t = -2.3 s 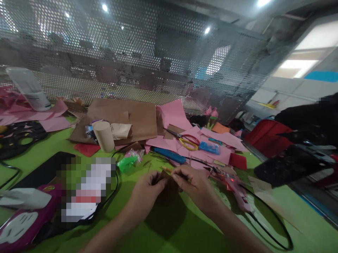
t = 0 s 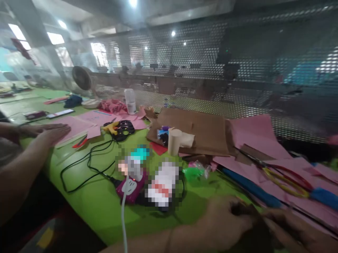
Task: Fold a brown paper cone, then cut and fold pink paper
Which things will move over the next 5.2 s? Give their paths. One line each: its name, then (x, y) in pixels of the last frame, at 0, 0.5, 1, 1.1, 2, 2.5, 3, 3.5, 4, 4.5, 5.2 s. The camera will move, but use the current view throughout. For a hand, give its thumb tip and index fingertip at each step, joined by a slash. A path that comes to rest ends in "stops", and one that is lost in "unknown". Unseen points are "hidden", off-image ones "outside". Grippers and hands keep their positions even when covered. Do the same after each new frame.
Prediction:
brown paper cone: (258, 232) (257, 231) (253, 227) (256, 230) (257, 239) (257, 239) (259, 240) (259, 240) (259, 241) (257, 238) (258, 237)
left hand: (256, 224)/(258, 226) (257, 222)/(255, 223) (249, 216)/(249, 221) (249, 215)/(246, 221) (256, 224)/(248, 229) (258, 226)/(251, 231) (259, 227)/(247, 230) (259, 227)/(250, 231) (259, 227)/(249, 231) (255, 222)/(246, 227) (256, 223)/(249, 230)

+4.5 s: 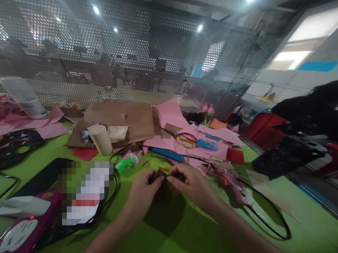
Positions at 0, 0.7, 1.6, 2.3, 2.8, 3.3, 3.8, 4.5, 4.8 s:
brown paper cone: (166, 186) (166, 186) (167, 185) (166, 184) (165, 182) (167, 190) (168, 189) (166, 189) (139, 166)
left hand: (164, 177)/(160, 183) (164, 177)/(161, 184) (164, 177)/(161, 184) (162, 173)/(161, 179) (161, 171)/(159, 177) (167, 179)/(169, 187) (165, 175)/(167, 182) (164, 176)/(165, 182) (140, 153)/(139, 153)
right hand: (171, 176)/(170, 179) (171, 178)/(170, 181) (174, 178)/(170, 181) (175, 169)/(175, 176) (177, 169)/(175, 174) (171, 176)/(170, 178) (173, 173)/(173, 177) (172, 172)/(173, 176) (174, 175)/(164, 168)

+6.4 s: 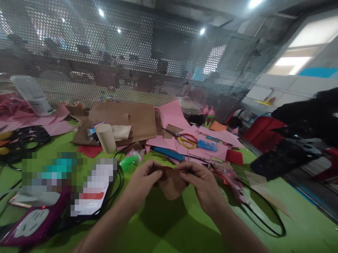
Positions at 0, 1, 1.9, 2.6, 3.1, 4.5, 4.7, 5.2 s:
brown paper cone: (171, 182) (171, 182) (173, 172) (176, 173) (175, 171) (179, 169) (177, 170) (177, 171)
left hand: (163, 172)/(165, 171) (169, 172)/(169, 181) (170, 173)/(172, 169) (174, 179)/(178, 173) (169, 173)/(173, 171) (166, 175)/(170, 179) (171, 178)/(172, 178) (168, 177)/(171, 183)
right hand: (180, 173)/(177, 169) (183, 179)/(176, 167) (181, 168)/(183, 174) (185, 168)/(188, 172) (180, 170)/(182, 171) (187, 166)/(184, 171) (187, 166)/(182, 170) (186, 167)/(181, 170)

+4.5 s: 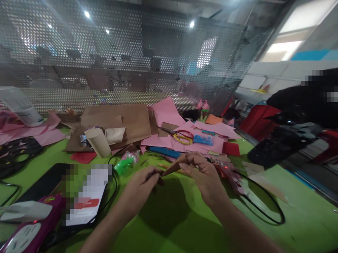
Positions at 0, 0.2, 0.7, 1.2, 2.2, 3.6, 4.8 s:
brown paper cone: (173, 167) (172, 169) (171, 169) (169, 170) (169, 173) (174, 182) (172, 169)
left hand: (160, 174)/(165, 178) (165, 177)/(167, 176) (163, 176)/(166, 182) (165, 177)/(168, 176) (165, 177)/(167, 188) (167, 182)/(160, 195) (161, 173)/(160, 182)
right hand: (181, 163)/(178, 169) (181, 164)/(177, 168) (180, 164)/(175, 168) (178, 167)/(176, 170) (174, 170)/(175, 175) (172, 167)/(172, 176) (177, 166)/(180, 167)

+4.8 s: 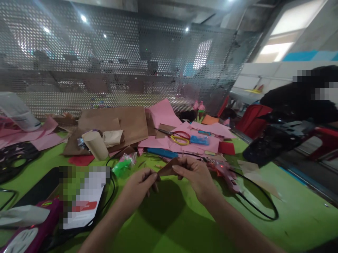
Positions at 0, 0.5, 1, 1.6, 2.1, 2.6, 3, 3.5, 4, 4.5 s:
left hand: (158, 173)/(157, 182) (157, 171)/(157, 176) (157, 173)/(157, 178) (161, 173)/(160, 180) (159, 170)/(159, 178) (157, 169)/(158, 177) (157, 169)/(158, 177) (162, 172)/(164, 177) (164, 176)/(166, 176) (161, 174)/(162, 176)
right hand: (173, 166)/(176, 167) (175, 164)/(177, 164) (172, 166)/(175, 167) (168, 172)/(169, 171) (170, 169)/(174, 170) (171, 172)/(176, 175) (169, 175)/(172, 178) (173, 169)/(178, 176) (171, 171)/(174, 167) (174, 163)/(175, 167)

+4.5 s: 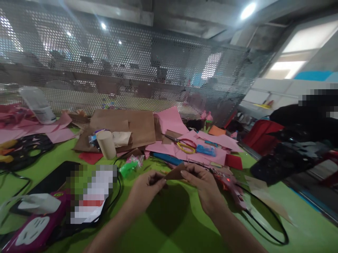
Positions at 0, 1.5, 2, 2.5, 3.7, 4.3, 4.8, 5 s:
brown paper cone: (175, 173) (166, 186) (164, 197) (166, 197) (162, 201) (161, 204) (161, 200) (157, 199)
left hand: (167, 180)/(168, 182) (151, 196)/(159, 189) (150, 203)/(157, 203) (149, 209)/(158, 209) (150, 206)/(160, 201) (150, 209)/(152, 210) (148, 209)/(158, 204) (150, 210)/(157, 205)
right hand: (181, 171)/(182, 174) (171, 183)/(175, 188) (170, 193)/(172, 193) (180, 198)/(174, 192) outside/(168, 223) outside outside/(161, 214) outside

